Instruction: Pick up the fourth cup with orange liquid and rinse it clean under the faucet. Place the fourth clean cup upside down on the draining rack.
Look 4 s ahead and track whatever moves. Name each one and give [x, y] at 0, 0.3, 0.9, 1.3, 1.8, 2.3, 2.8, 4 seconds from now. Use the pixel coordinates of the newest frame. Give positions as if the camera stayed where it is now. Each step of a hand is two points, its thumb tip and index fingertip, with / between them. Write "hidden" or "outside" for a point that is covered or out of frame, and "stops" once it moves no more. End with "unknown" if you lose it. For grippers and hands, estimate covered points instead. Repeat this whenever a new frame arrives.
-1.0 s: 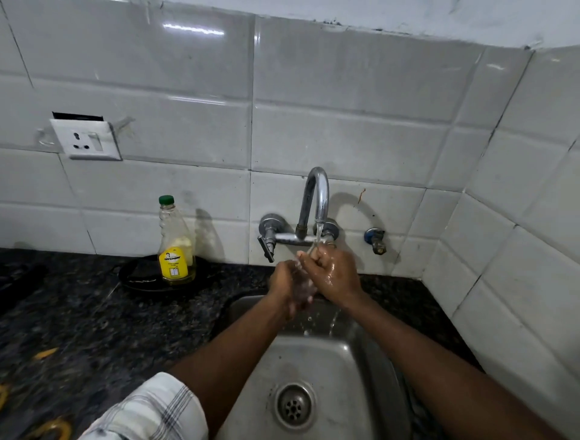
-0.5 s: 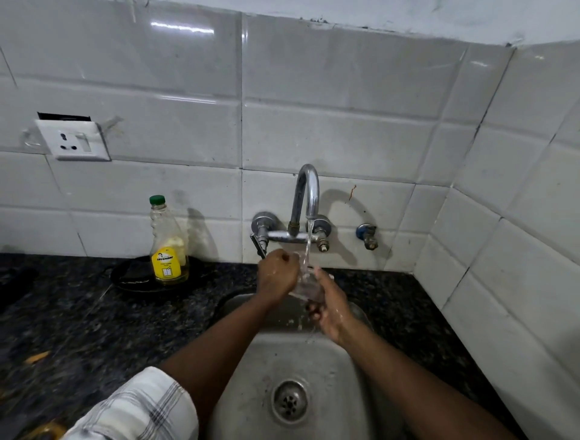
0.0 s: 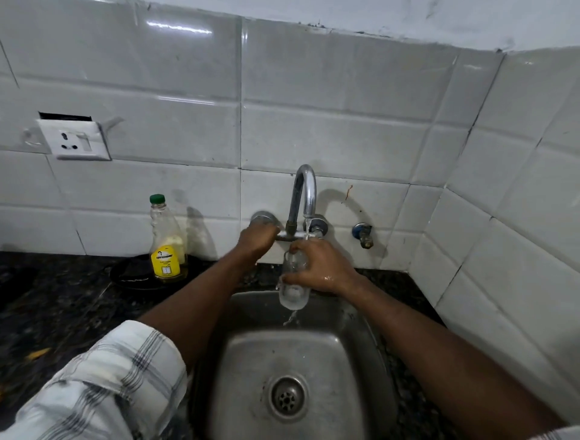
clear drinking glass: [295, 279] [296, 272] [287, 282] [281, 288] [190, 308] [36, 280] outside outside
left hand: [277, 227]/[279, 231] [279, 262]/[300, 278] [317, 245]/[299, 252] [245, 287]/[250, 295] [155, 311]/[158, 314] outside outside outside
right hand: [280, 277]/[290, 250] [286, 270]/[299, 244] [280, 305]/[286, 275] [267, 310]/[279, 273] [177, 316]/[188, 287] [16, 298]/[42, 266] outside outside

